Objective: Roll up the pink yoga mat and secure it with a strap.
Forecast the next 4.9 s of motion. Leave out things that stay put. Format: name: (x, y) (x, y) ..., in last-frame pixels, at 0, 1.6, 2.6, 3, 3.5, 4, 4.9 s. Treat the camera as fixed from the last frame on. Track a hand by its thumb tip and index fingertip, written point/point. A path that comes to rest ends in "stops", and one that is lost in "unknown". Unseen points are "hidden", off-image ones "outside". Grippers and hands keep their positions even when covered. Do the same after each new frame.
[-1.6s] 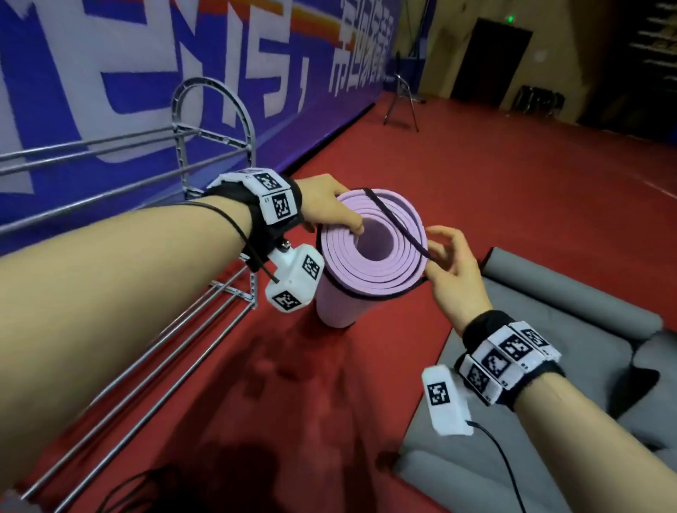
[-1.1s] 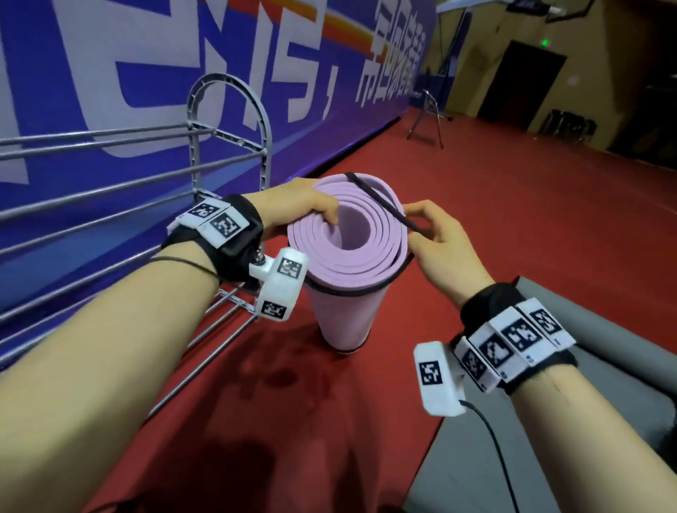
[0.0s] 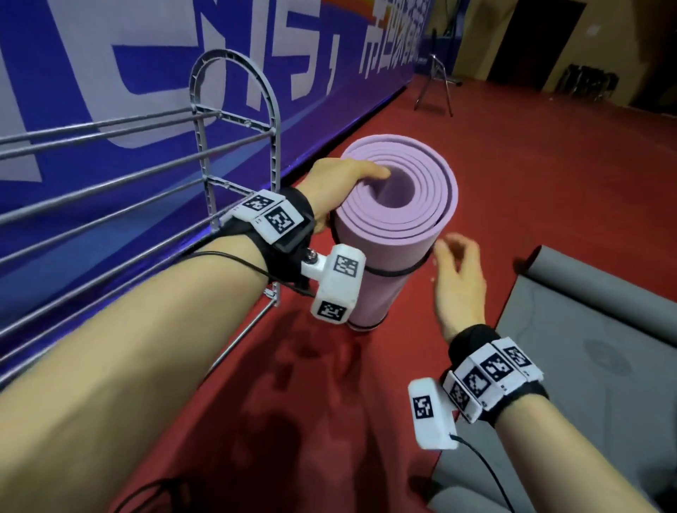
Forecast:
rolled pink yoga mat: (387, 227) (323, 416) (256, 370) (254, 361) (226, 376) (215, 363) (193, 324)
black elastic strap: (394, 273) (323, 370) (264, 423) (277, 443) (234, 455) (218, 434) (205, 405)
left hand: (388, 177)/(384, 179) (256, 358)/(287, 385) (216, 340)/(243, 363) (229, 351)/(225, 356) (170, 346)/(173, 316) (159, 372)/(137, 337) (168, 365)/(143, 343)
right hand: (438, 239)/(438, 235) (304, 394)/(299, 398) (230, 393)/(264, 351) (266, 399)/(283, 388) (220, 481)/(251, 447) (186, 441)/(225, 423) (137, 428)/(173, 404)

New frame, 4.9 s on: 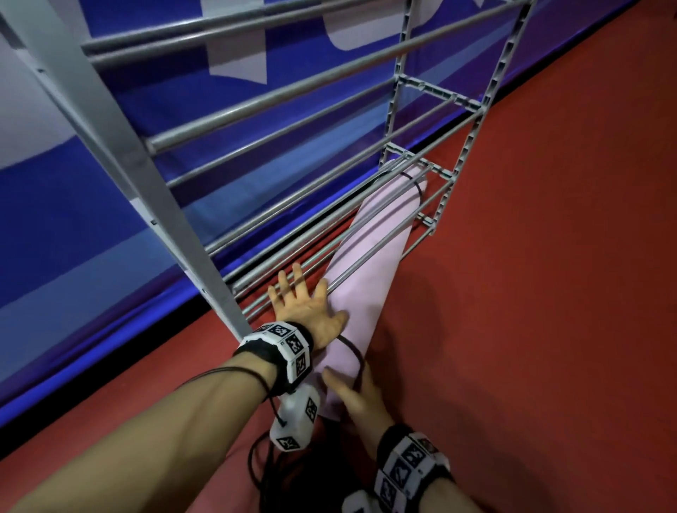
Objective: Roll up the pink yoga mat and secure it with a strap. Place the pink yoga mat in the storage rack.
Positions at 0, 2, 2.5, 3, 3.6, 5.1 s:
rolled pink yoga mat: (365, 270) (365, 265) (370, 263) (414, 238) stops
black elastic strap: (352, 347) (351, 335) (348, 315) (276, 283) (276, 283) hidden
left hand: (346, 311)/(323, 278) (360, 319)/(321, 281) (354, 321)/(322, 277) (346, 318)/(323, 275) (512, 350)/(496, 353) outside
right hand: (321, 371)/(342, 349) (317, 349)/(330, 347) (325, 333)/(324, 336) (300, 357)/(299, 359) (659, 406)/(662, 410) outside

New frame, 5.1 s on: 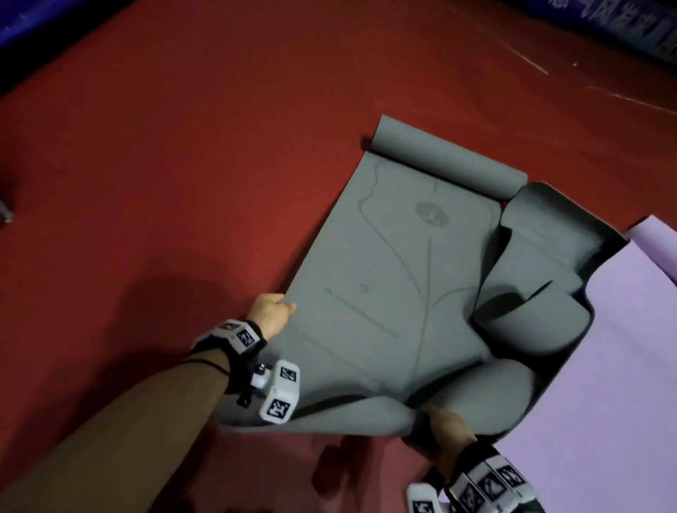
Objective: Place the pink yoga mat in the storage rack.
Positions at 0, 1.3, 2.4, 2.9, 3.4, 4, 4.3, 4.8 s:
gray yoga mat with line markings: (391, 280) (289, 260) (283, 280) (278, 296) (272, 311) stops
left hand: (292, 306)/(278, 298) (141, 343)/(137, 344) (213, 431)/(217, 409) (201, 443)/(209, 400) (204, 476)/(189, 467) (182, 491)/(191, 445) (189, 486)/(201, 439) (190, 472)/(205, 411)
right hand: (414, 417)/(412, 419) (320, 374)/(327, 400) (294, 417)/(313, 391) (288, 439)/(297, 401) (289, 470)/(297, 423) (288, 449)/(282, 435) (282, 454)/(281, 435) (298, 474)/(292, 436)

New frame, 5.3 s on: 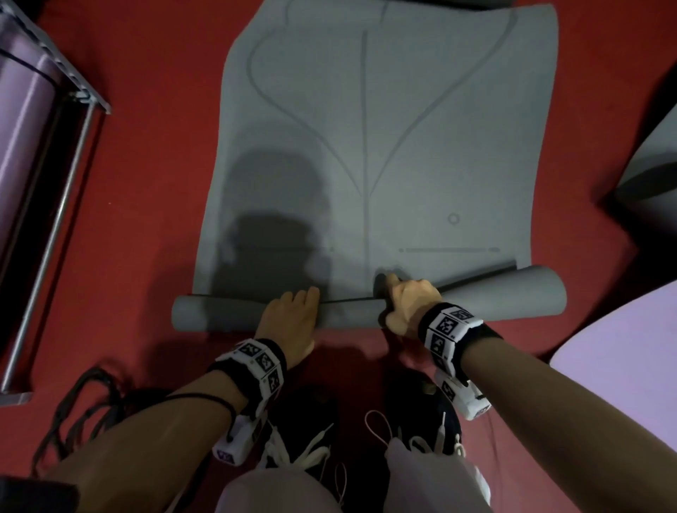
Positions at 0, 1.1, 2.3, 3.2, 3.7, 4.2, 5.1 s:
left hand: (302, 336)/(307, 297) (298, 324)/(310, 275) (295, 303)/(307, 265) (284, 317)/(295, 277) (289, 301)/(305, 263) (292, 315)/(306, 294) (292, 307)/(305, 265)
right hand: (385, 311)/(390, 288) (390, 303)/(391, 277) (379, 305)/(390, 273) (379, 317)/(396, 277) (390, 312)/(400, 274) (378, 368)/(393, 305) (371, 326)/(390, 273)

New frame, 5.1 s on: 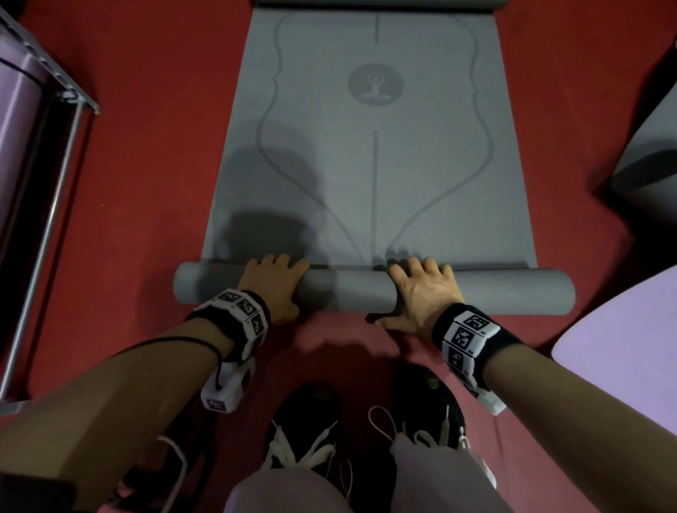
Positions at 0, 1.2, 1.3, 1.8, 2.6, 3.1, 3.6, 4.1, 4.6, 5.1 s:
gray yoga mat with line markings: (373, 180) (379, 177) (378, 178) (381, 186) (382, 171) (382, 169) (385, 174) (384, 169) (383, 165) (385, 181)
left hand: (292, 305)/(303, 262) (292, 317)/(305, 265) (294, 311)/(305, 264) (296, 314)/(308, 297) (307, 319)/(313, 260) (307, 286)/(310, 274) (311, 310)/(324, 278) (313, 311)/(327, 255) (318, 289)/(331, 263) (322, 306)/(333, 268)
right hand: (372, 322)/(390, 268) (374, 314)/(400, 270) (376, 312)/(397, 267) (380, 346)/(411, 294) (382, 304)/(413, 271) (388, 318)/(411, 266) (379, 320)/(407, 269) (379, 305)/(407, 254) (390, 316)/(404, 253) (393, 323)/(399, 268)

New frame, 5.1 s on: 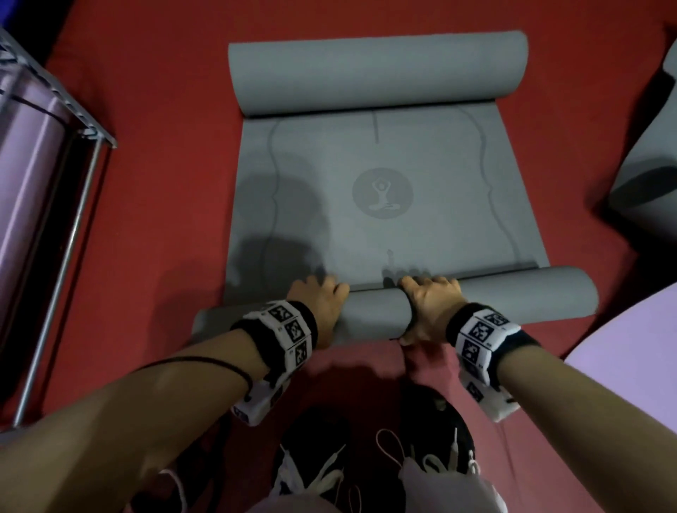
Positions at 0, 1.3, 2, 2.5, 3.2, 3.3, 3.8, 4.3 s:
gray yoga mat with line markings: (386, 206) (384, 212) (384, 209) (387, 208) (389, 223) (389, 223) (388, 219) (390, 210)
left hand: (328, 328)/(338, 290) (332, 357)/(350, 305) (309, 337)/(325, 271) (310, 349)/(329, 294) (308, 344)/(325, 298) (307, 337)/(325, 297) (304, 306)/(322, 266) (306, 336)/(322, 264)
right hand: (398, 344)/(402, 289) (385, 353)/(416, 304) (378, 301)/(399, 263) (396, 342)/(406, 287) (392, 335)/(403, 282) (391, 329)/(399, 278) (393, 333)/(398, 261) (388, 320)/(393, 262)

